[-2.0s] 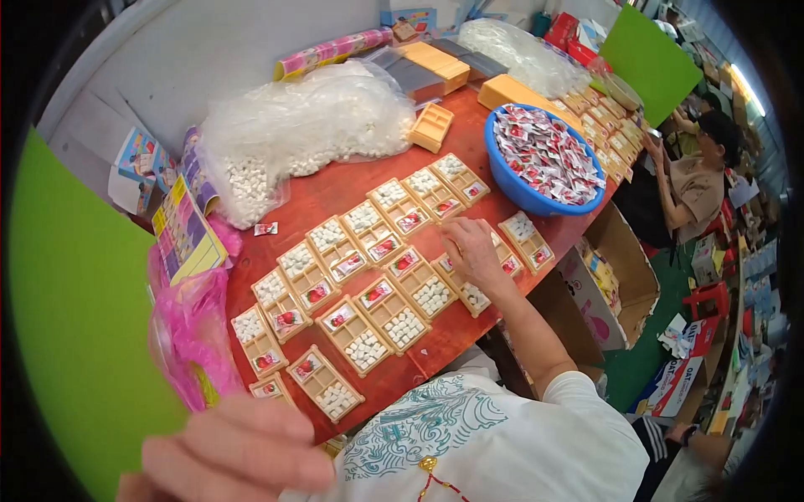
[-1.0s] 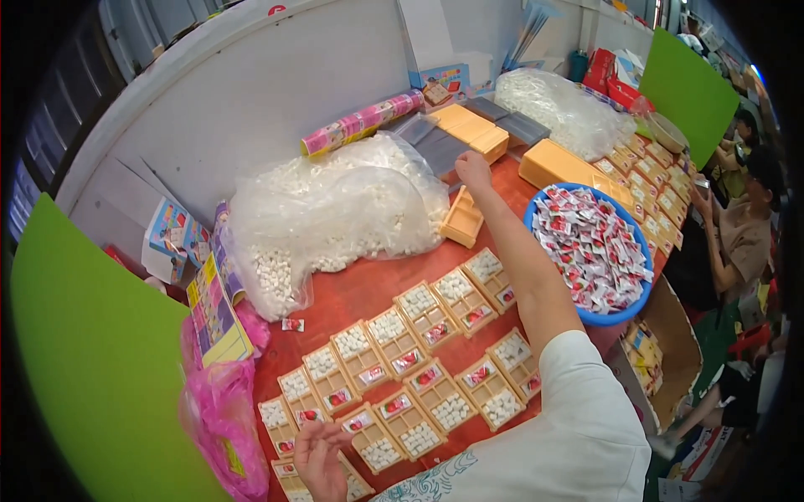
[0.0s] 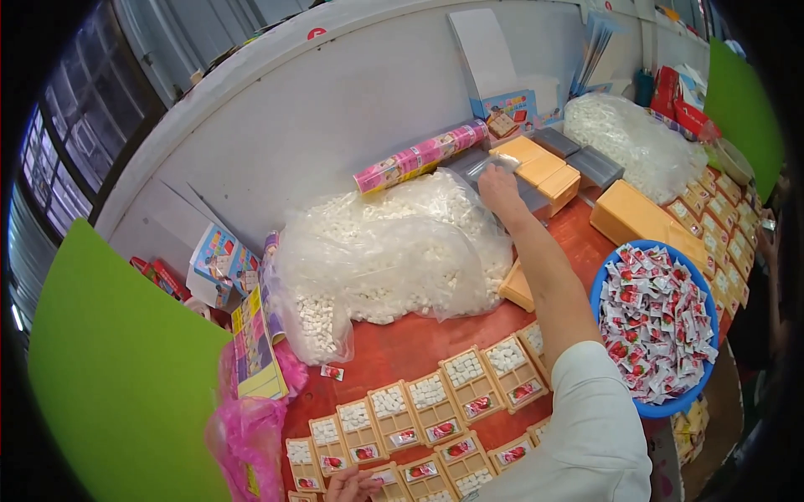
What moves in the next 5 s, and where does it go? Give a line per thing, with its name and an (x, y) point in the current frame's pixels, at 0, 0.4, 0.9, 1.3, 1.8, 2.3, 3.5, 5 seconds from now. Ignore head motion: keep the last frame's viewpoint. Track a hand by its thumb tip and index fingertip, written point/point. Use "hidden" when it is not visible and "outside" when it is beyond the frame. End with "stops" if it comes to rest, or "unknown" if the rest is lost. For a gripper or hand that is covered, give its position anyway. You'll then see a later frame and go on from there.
stack of clear plastic lids: (494, 169) (483, 206) (408, 449) (380, 494) outside outside outside outside
left hand: (354, 480)/(358, 467) (421, 452)/(420, 422) (383, 451)/(419, 427) outside/(365, 454) outside/(378, 465) outside/(401, 463) (410, 481)/(420, 470) outside
right hand: (487, 187)/(488, 183) (496, 220)/(499, 217) (451, 486)/(440, 487) outside/(397, 496) outside outside/(398, 497) outside/(425, 501) outside/(426, 501)

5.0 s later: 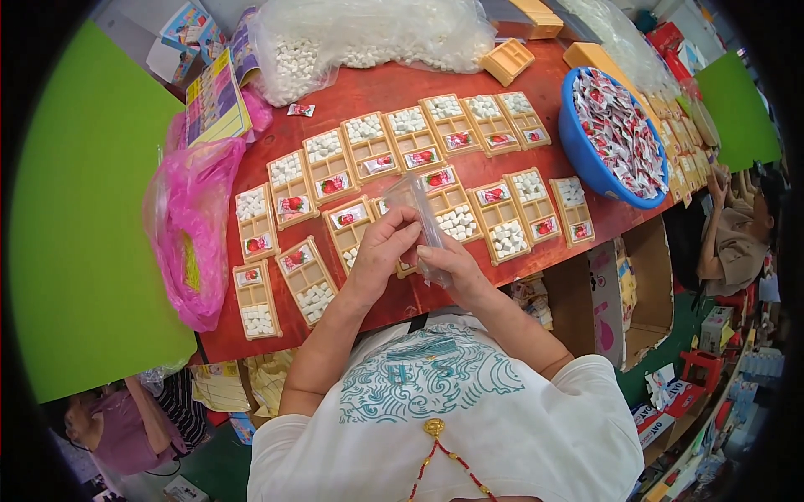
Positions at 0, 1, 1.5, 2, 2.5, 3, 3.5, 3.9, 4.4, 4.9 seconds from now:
stack of clear plastic lids: (422, 230) (413, 201) (414, 208) (416, 210) (405, 211) (397, 217) (399, 224) (390, 223) (406, 215) (431, 207)
clear plastic lid: hidden (279, 230) (255, 219) (260, 221) (257, 224) (251, 224) stops
clear plastic lid: hidden hidden hidden hidden hidden hidden hidden hidden (372, 220) (277, 179)
left hand: (414, 224)/(426, 225) (265, 218)/(273, 219) (232, 218)/(238, 221) (253, 207)/(231, 192) (277, 215)/(248, 196) (302, 219)/(298, 203) (399, 227)/(411, 226) (392, 227)/(403, 227) (356, 228)/(366, 237) (263, 178)/(267, 179)
right hand: (424, 247)/(408, 235) (421, 214)/(401, 191) (427, 220)/(402, 197) (429, 222)/(401, 200) (420, 223)/(396, 200) (410, 236)/(388, 211) (402, 249)/(383, 220) (396, 249)/(377, 224) (410, 235)/(390, 209) (439, 222)/(418, 196)

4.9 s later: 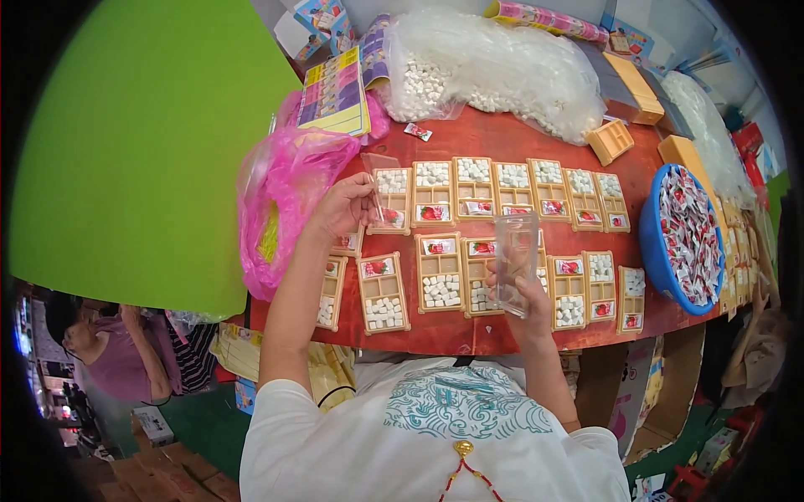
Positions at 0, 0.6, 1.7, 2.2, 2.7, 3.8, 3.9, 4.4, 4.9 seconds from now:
stack of clear plastic lids: (516, 262) (514, 266) (512, 267) (510, 266) (511, 268) (489, 262) (486, 263) (470, 273) (461, 271)
left hand: (370, 183)/(374, 185) (370, 191)/(370, 195) (417, 216)/(397, 181) (418, 210)/(404, 175) (401, 223)/(388, 183) (444, 240)/(443, 211) (469, 270)/(474, 252) (469, 277)/(477, 280) (460, 279)/(471, 280)
right hand: (521, 278)/(507, 248) (522, 281)/(506, 253) (519, 286)/(502, 254) (516, 284)/(499, 253) (517, 286)/(500, 252) (489, 286)/(479, 253) (483, 287)/(475, 253) (467, 296)/(457, 259) (458, 297)/(448, 264)

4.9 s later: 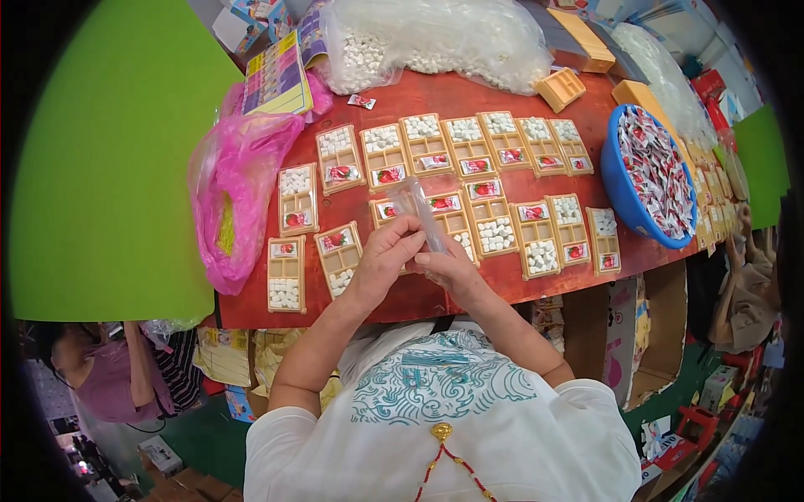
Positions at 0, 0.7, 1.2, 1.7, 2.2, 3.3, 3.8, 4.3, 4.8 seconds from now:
stack of clear plastic lids: (420, 228) (407, 239) (406, 246) (406, 246) (408, 245) (407, 244) (407, 243) (397, 243) (428, 228)
left hand: (419, 235)/(432, 235) (398, 243)/(407, 249) (402, 245)/(413, 246) (401, 241)/(415, 241) (404, 238)/(415, 239) (401, 231)/(414, 237) (401, 230)/(414, 237) (395, 237)/(403, 242) (285, 284)/(293, 284)
right hand: (421, 256)/(406, 225) (412, 258)/(394, 244) (417, 259)/(398, 256) (417, 261)/(398, 257) (416, 261)/(398, 258) (414, 258)/(398, 260) (415, 259)/(399, 261) (410, 260)/(398, 254) (442, 237)/(414, 215)

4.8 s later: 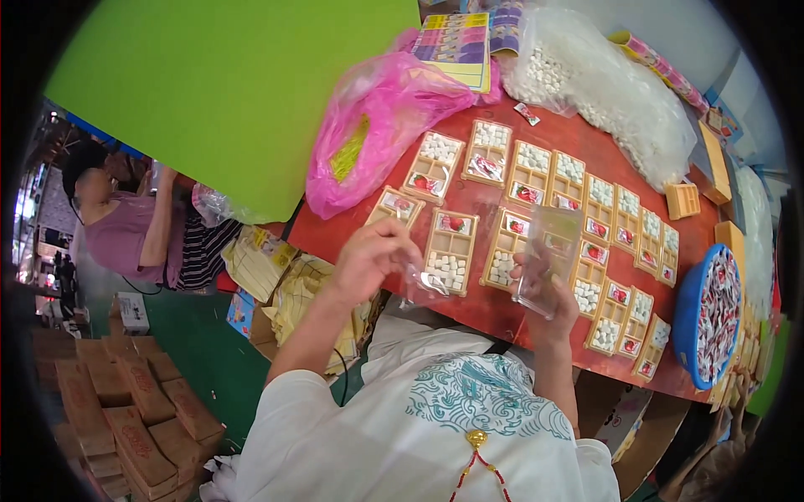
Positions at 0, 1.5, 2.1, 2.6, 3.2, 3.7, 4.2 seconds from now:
stack of clear plastic lids: (546, 260) (499, 227) (586, 279) (580, 238) (571, 225) (577, 219) (586, 236)
clear plastic lid: (421, 281) (446, 293) (504, 305) (511, 267) (499, 268) (500, 261) (509, 244)
left hand: (396, 237)/(405, 241) (414, 311)/(417, 313) (480, 304)/(484, 307) (495, 244)/(500, 251) (492, 239)/(498, 236) (495, 259)/(490, 216) (493, 303)/(522, 262)
right hand: (559, 275)/(537, 241) (512, 241)/(485, 212) (586, 301)/(575, 256) (577, 251)/(577, 219) (558, 235)/(564, 208) (561, 231)/(571, 205) (570, 252)/(580, 221)

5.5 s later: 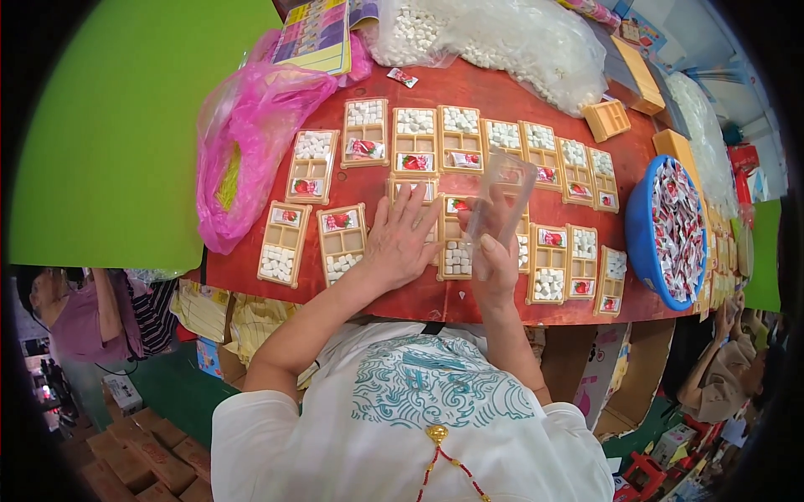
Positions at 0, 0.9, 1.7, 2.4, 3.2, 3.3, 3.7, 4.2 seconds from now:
stack of clear plastic lids: (501, 212) (484, 223) (473, 230) (469, 236) (550, 261) (552, 260) (557, 266) (559, 267)
left hand: (438, 247)/(439, 203) (440, 243)/(441, 211) (470, 241)/(476, 245) (442, 242)/(448, 250) (445, 220)/(448, 225) (442, 221)/(445, 227) (434, 228)/(436, 235) (426, 239)/(426, 236)
right hand: (486, 239)/(492, 189) (475, 250)/(472, 210) (461, 260)/(457, 220) (461, 270)/(451, 227) (548, 279)/(537, 247) (548, 280)/(536, 248) (554, 288)/(550, 242) (556, 292)/(551, 242)

